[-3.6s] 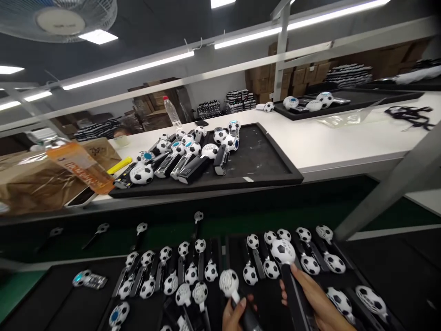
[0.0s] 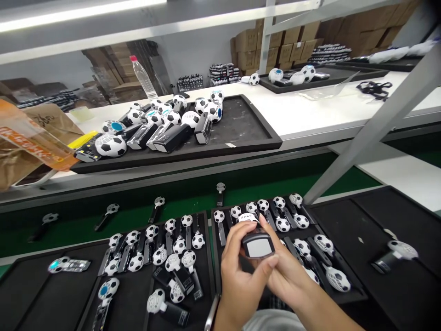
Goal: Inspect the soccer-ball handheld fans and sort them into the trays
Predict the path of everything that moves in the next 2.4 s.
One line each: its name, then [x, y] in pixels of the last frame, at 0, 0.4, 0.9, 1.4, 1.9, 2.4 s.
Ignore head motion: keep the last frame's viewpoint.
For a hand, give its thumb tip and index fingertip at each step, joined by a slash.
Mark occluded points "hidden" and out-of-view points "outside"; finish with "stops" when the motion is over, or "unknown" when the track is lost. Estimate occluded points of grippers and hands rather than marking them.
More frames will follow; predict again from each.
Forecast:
soccer-ball handheld fan: [256, 240] [258, 243] [258, 240] [259, 234] [262, 229] [261, 231]
left hand: [272, 251]/[256, 227] [276, 255]/[260, 230] [266, 253]/[265, 238] [263, 247]/[266, 234] [253, 237]/[267, 234] [270, 241]/[268, 227]
right hand: [256, 217]/[249, 225] [260, 220]/[252, 228] [259, 222]/[250, 227] [261, 218]/[250, 222] [265, 214]/[255, 219] [265, 213]/[256, 223]

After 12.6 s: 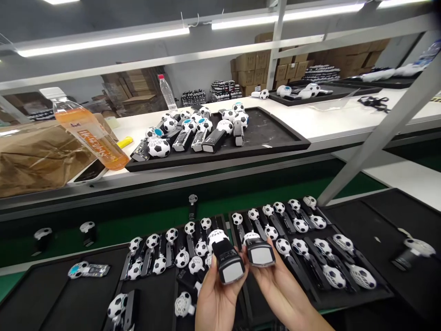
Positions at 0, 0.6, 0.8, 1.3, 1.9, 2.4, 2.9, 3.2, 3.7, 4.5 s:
soccer-ball handheld fan: [227, 257] [230, 260] [230, 262] [230, 274] [229, 273] [224, 259] [219, 265] [223, 265] [228, 264] [224, 274]
soccer-ball handheld fan: [258, 250] [263, 253] [264, 254] [272, 264] [268, 258] [259, 253] [256, 259] [259, 261] [262, 259] [261, 272]
left hand: [215, 257]/[226, 246] [218, 261]/[232, 249] [220, 264]/[232, 252] [221, 279]/[227, 254] [204, 278]/[224, 253] [212, 259]/[227, 249] [209, 264]/[223, 255] [212, 266]/[228, 256] [207, 270]/[232, 254] [228, 282]/[229, 263]
right hand: [268, 240]/[250, 239] [267, 242]/[251, 243] [269, 246]/[247, 246] [269, 250]/[241, 252] [271, 242]/[239, 251] [261, 245]/[244, 246] [259, 252]/[241, 251] [260, 250]/[244, 252] [267, 247]/[249, 250] [258, 260]/[242, 253]

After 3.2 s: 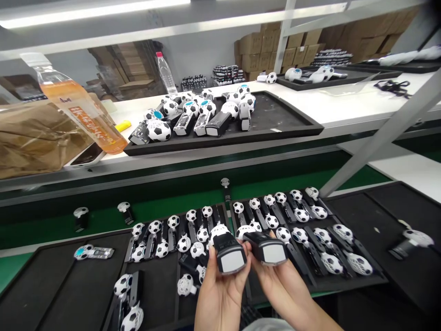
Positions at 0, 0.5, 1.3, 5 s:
soccer-ball handheld fan: [227, 250] [233, 250] [227, 259] hidden
soccer-ball handheld fan: [264, 246] [269, 245] [267, 257] [267, 240]
left hand: [215, 251]/[233, 241] [211, 254]/[237, 239] [232, 266]/[232, 248] unknown
right hand: [265, 237]/[249, 238] [274, 233]/[255, 236] [264, 245]/[247, 239] [270, 233]/[260, 232]

